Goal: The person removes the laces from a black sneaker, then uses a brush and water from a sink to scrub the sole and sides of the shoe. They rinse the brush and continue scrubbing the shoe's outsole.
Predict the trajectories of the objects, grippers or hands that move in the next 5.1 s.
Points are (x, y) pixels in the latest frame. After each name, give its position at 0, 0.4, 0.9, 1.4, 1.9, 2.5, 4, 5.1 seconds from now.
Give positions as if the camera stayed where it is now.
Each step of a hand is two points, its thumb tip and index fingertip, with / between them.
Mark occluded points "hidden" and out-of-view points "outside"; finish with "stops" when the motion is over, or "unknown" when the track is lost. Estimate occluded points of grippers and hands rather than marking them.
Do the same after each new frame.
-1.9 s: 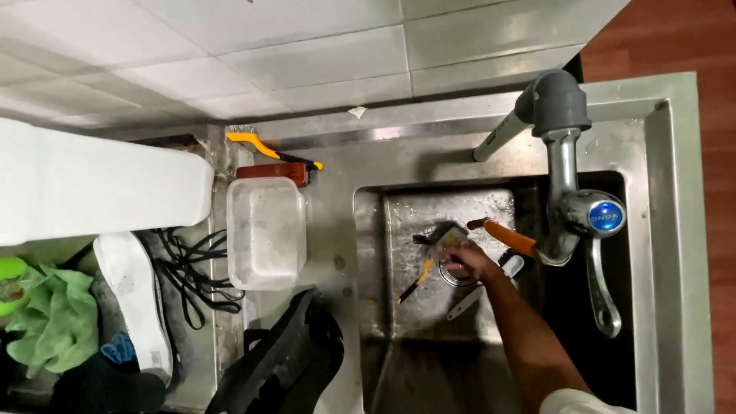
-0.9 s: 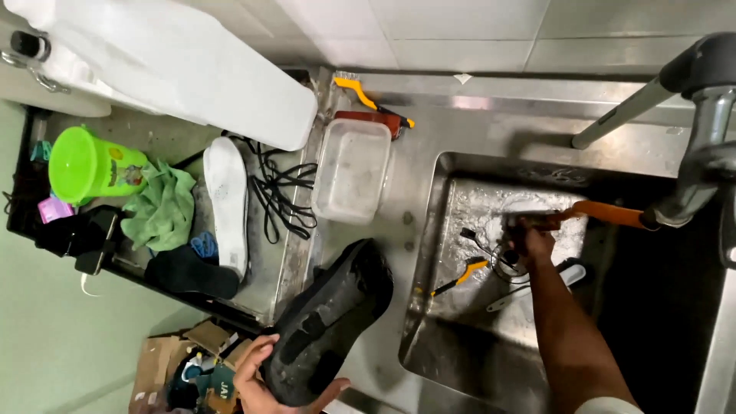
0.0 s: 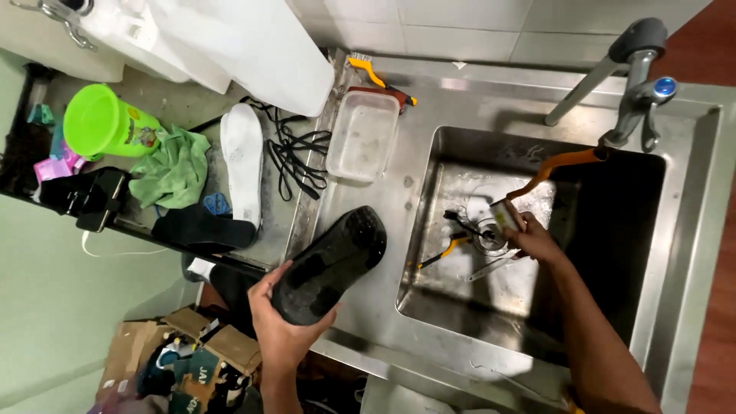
black sneaker: (330, 266) (290, 277) (282, 284) (280, 279) (287, 274) (331, 261) (341, 265) (340, 267)
wooden scrub brush: (508, 217) (492, 298) (486, 298) (451, 269) (371, 137) (419, 230) (396, 266) (374, 279)
left hand: (332, 306)/(280, 267) (297, 315)/(250, 264) (280, 328)/(248, 278) (280, 322)/(238, 272) (291, 317)/(265, 261) (331, 303)/(298, 261) stops
right hand: (505, 235)/(509, 222) (471, 296)/(502, 297) (482, 308)/(495, 296) (440, 280)/(461, 263) (373, 153)/(377, 131) (410, 235)/(429, 214) (388, 269)/(404, 246) (364, 282)/(379, 260)

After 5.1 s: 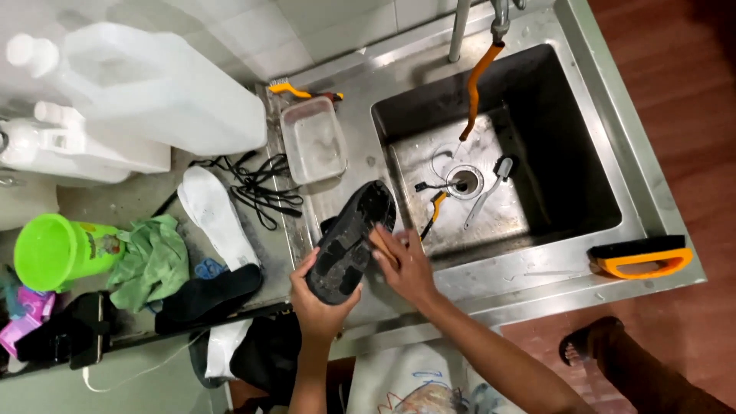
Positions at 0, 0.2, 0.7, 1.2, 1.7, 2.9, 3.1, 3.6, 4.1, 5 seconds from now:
black sneaker: (350, 243) (349, 241) (347, 241) (348, 240) (344, 243) (339, 256) (341, 262) (343, 270) (339, 270) (334, 271)
wooden scrub brush: (384, 246) (381, 266) (359, 276) (352, 277) (360, 262) (368, 227) (365, 252) (366, 268) (389, 218) (379, 207)
left hand: (358, 284)/(314, 259) (357, 281)/(313, 258) (352, 286)/(313, 260) (350, 286)/(311, 260) (351, 287)/(311, 262) (347, 299)/(305, 272) (344, 306)/(305, 275) (344, 314)/(305, 284) (340, 319)/(296, 291) (335, 318)/(292, 286)
right hand: (377, 254)/(380, 226) (373, 276)/(375, 245) (351, 287)/(349, 253) (344, 285)/(341, 253) (351, 271)/(351, 240) (363, 235)/(357, 206) (362, 266)/(353, 239) (364, 283)/(354, 256) (382, 220)/(386, 197) (375, 214)/(377, 190)

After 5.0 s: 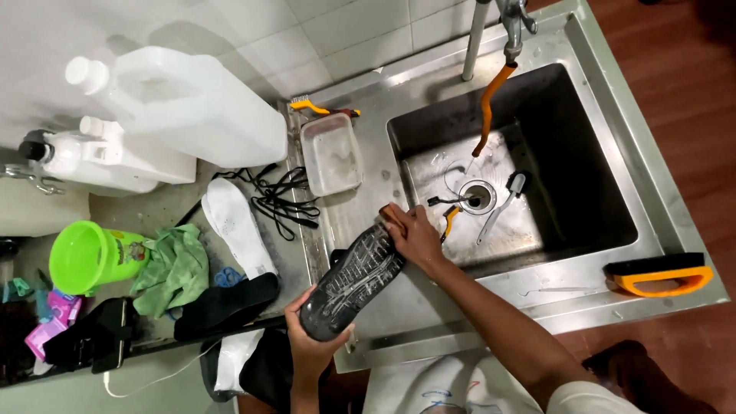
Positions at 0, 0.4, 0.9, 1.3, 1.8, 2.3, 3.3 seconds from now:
wooden scrub brush: (394, 219) (377, 235) (395, 218) (404, 233) (413, 239) (411, 246) (401, 207)
right hand: (390, 225)/(392, 202) (371, 244)/(364, 221) (390, 223)/(394, 203) (398, 241)/(401, 215) (407, 246)/(409, 221) (405, 254)/(408, 228) (396, 212)/(395, 192)

